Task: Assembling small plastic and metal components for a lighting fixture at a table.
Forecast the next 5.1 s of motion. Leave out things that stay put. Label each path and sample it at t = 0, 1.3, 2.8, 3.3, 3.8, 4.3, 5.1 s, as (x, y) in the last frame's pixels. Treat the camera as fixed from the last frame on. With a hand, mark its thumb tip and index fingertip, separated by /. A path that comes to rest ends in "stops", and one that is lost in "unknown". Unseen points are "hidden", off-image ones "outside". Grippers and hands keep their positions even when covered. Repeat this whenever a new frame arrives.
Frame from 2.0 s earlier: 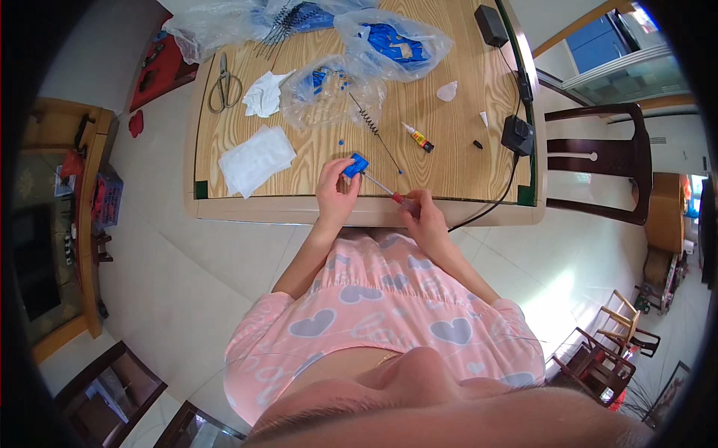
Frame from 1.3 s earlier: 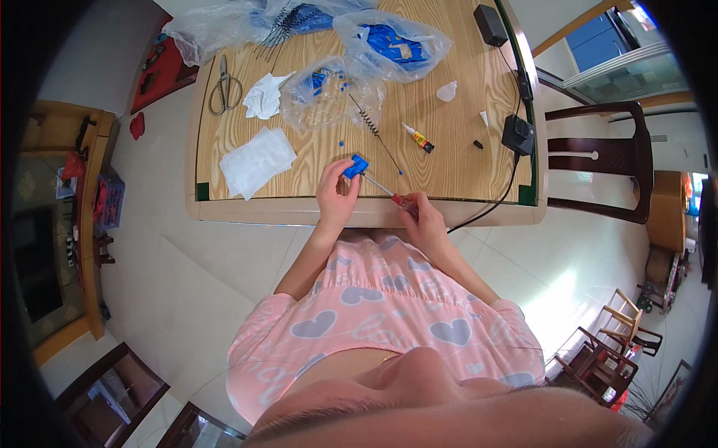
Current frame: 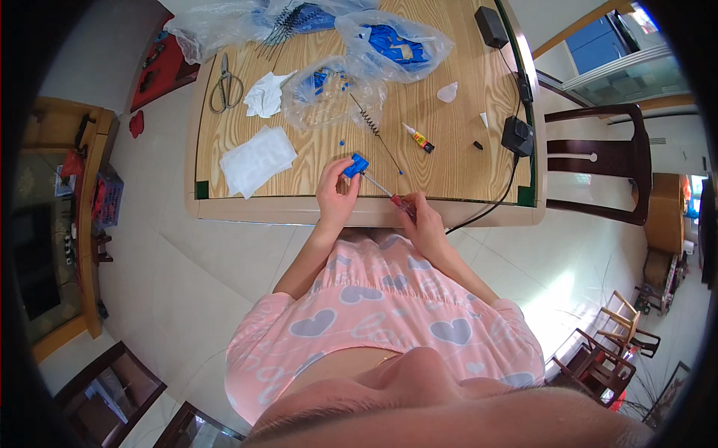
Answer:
blue plastic base bracket: (356, 166) (356, 165) (364, 174) (372, 175) (370, 166) (370, 167) (365, 164)
red-handled screwdriver: (390, 195) (391, 192) (461, 133) stops
left hand: (356, 175)/(350, 161) (355, 175)/(352, 161) (363, 183)/(364, 171) (366, 182)/(367, 171) (364, 174)/(366, 164) (365, 175)/(365, 164) (340, 157)/(340, 153)
right hand: (400, 211)/(407, 197) (404, 209)/(402, 192) (455, 158)/(464, 135) (370, 182)/(371, 165) (368, 174)/(371, 162) (366, 177)/(372, 163) (404, 162)/(405, 153)

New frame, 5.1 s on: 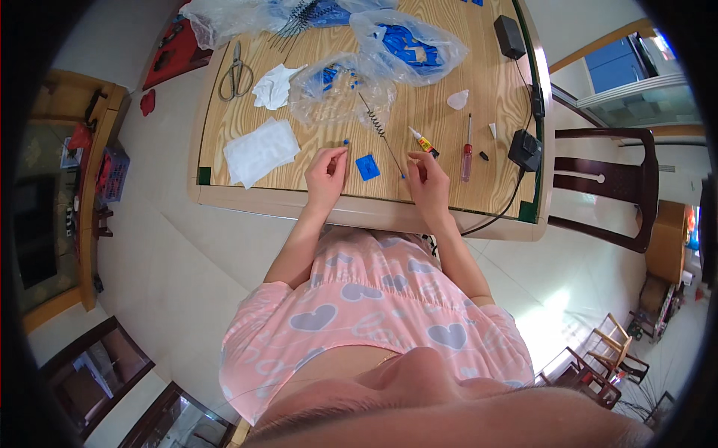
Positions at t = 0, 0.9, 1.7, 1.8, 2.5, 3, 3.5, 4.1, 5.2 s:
blue plastic base bracket: (368, 167) (368, 167) (368, 167) (368, 167) (368, 167) (368, 167) (370, 166) (349, 147) (356, 143)
black coiled metal rod: (381, 133) (379, 129) (389, 151) (389, 151) (391, 154) (392, 154) (386, 152) stops
small blue plastic cap: (346, 141) (346, 141) (341, 141) (341, 141) (351, 146) (356, 138) (365, 120) (365, 120) hidden
small translucent white squeeze bottle: (458, 100) (458, 100) (458, 100) (458, 100) (458, 100) (458, 100) (458, 100) (459, 99) (376, 123)
left hand: (344, 155)/(345, 151) (371, 167)/(369, 152) (347, 142)/(345, 136) (347, 143)/(344, 136) (353, 152)/(354, 142) (356, 143)/(356, 128) (369, 171)/(368, 158) (347, 146)/(344, 136) (359, 142)/(358, 133)
right hand: (408, 166)/(410, 157) (379, 135)/(385, 121) (395, 156)/(393, 148) (394, 156)/(392, 149) (395, 159)/(392, 151) (388, 161)/(388, 152) (406, 153)/(410, 143) (458, 102)/(472, 90) (391, 116)/(384, 99)

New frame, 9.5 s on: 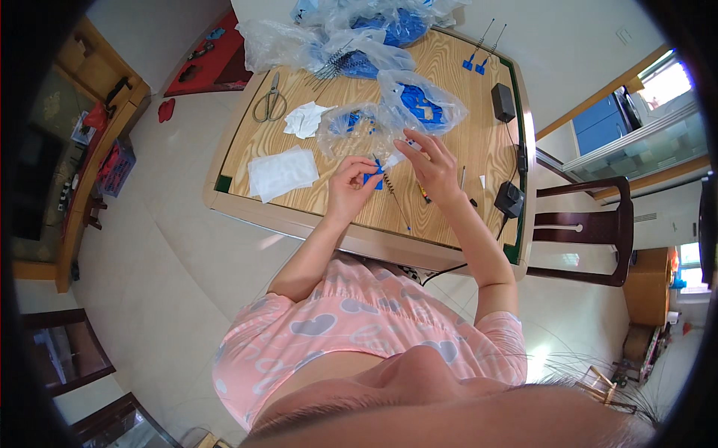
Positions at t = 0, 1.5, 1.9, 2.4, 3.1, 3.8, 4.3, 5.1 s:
blue plastic base bracket: (375, 177) (376, 178) (376, 177) (376, 177) (376, 177) (376, 177) (369, 176) (354, 176)
small translucent white squeeze bottle: hidden (394, 158) (394, 158) (395, 157) (394, 158) (394, 157) (437, 138) (437, 147)

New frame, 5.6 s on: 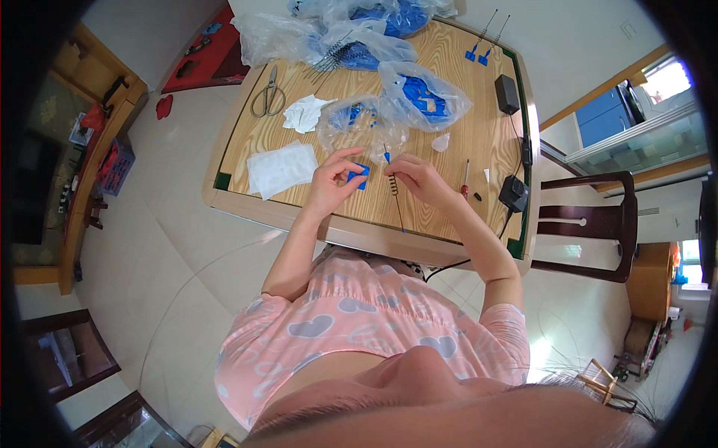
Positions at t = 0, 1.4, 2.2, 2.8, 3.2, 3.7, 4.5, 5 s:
black coiled metal rod: (394, 189) (433, 154) (428, 152) (427, 171) (427, 164) (426, 162) (411, 149) (408, 144)
small blue plastic cap: (387, 157) (389, 152) (382, 162) (380, 169) stops
right hand: (399, 177)/(390, 172) (399, 153)/(404, 143) (390, 160)/(399, 152) (389, 170)/(396, 163) (390, 168)/(399, 160) (391, 166)/(400, 158) (386, 163)/(392, 153) (384, 160)/(390, 151)

